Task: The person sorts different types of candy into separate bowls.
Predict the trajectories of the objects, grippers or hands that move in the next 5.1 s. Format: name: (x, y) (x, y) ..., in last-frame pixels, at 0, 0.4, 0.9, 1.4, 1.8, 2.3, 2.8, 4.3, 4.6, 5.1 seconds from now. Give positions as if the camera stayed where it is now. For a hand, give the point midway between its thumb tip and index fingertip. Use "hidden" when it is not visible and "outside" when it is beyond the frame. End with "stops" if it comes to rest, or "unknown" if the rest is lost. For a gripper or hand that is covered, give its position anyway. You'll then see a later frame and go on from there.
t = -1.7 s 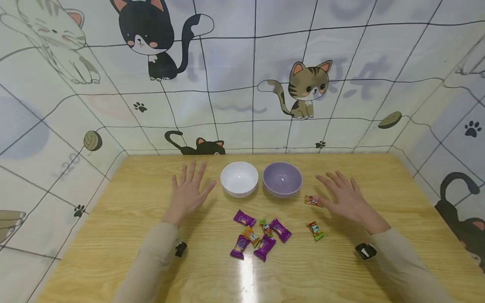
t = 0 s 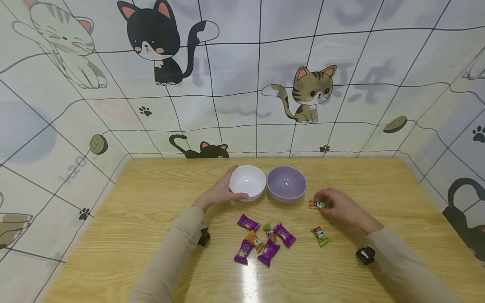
red and green wrapped candy: (319, 205) (319, 205) (323, 200) (324, 193) (320, 187) (308, 185) (296, 180) (283, 190) stops
right hand: (320, 205) (321, 207) (325, 202) (326, 194) (321, 188) (309, 186) (299, 181) (319, 217) (322, 226) (322, 234)

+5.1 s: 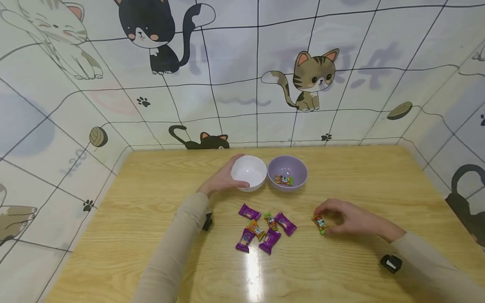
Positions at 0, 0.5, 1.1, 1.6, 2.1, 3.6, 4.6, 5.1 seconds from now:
red and green wrapped candy: (321, 224) (320, 222) (317, 214) (315, 204) (315, 193) (294, 167) (285, 175) (285, 175)
right hand: (323, 224) (321, 225) (317, 216) (314, 206) (315, 194) (295, 168) (301, 182) (297, 201)

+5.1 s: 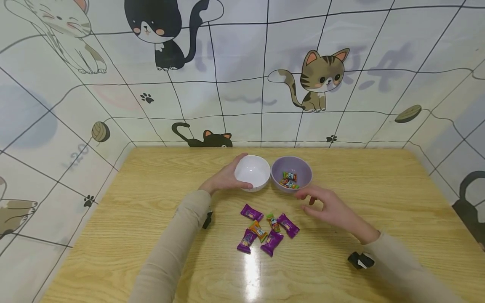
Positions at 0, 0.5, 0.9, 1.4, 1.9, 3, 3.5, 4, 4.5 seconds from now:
purple wrapped candy: (289, 226) (289, 226) (287, 225) (288, 223) (288, 221) (287, 207) (285, 199) (283, 188) (280, 179)
right hand: (301, 204) (293, 221) (289, 222) (288, 226) (290, 223) (290, 209) (288, 201) (286, 190) (282, 180)

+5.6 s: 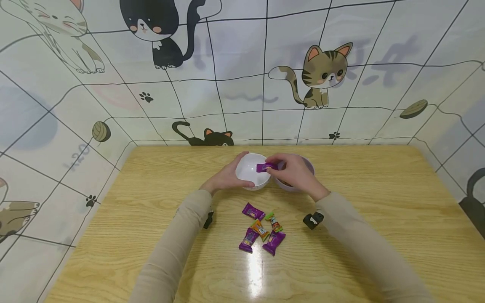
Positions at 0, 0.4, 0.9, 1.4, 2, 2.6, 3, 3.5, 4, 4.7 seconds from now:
purple wrapped candy: (268, 167) (257, 170) (252, 179) stops
right hand: (269, 167) (261, 165) (269, 172) (275, 181) (277, 196) (278, 211) (278, 216) (277, 221) stops

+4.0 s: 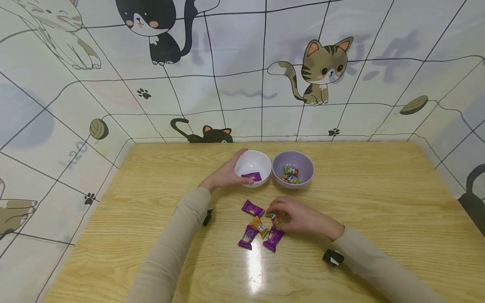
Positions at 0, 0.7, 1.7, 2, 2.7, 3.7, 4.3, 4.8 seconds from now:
red and green wrapped candy: (274, 218) (276, 215) (281, 207) (283, 202) (286, 188) (291, 168) (286, 175) (286, 175)
right hand: (275, 221) (276, 219) (280, 211) (282, 206) (287, 192) (292, 170) (292, 174) (286, 183)

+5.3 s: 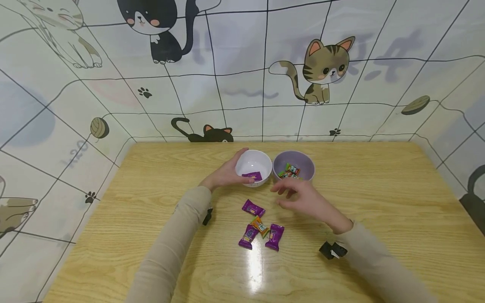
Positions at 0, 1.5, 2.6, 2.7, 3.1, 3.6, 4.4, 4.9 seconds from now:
orange wrapped candy: (261, 226) (261, 227) (265, 226) (265, 225) (268, 221) (276, 213) (293, 184) (299, 170)
right hand: (278, 197) (261, 229) (264, 231) (264, 229) (267, 224) (275, 216) (293, 187) (302, 171)

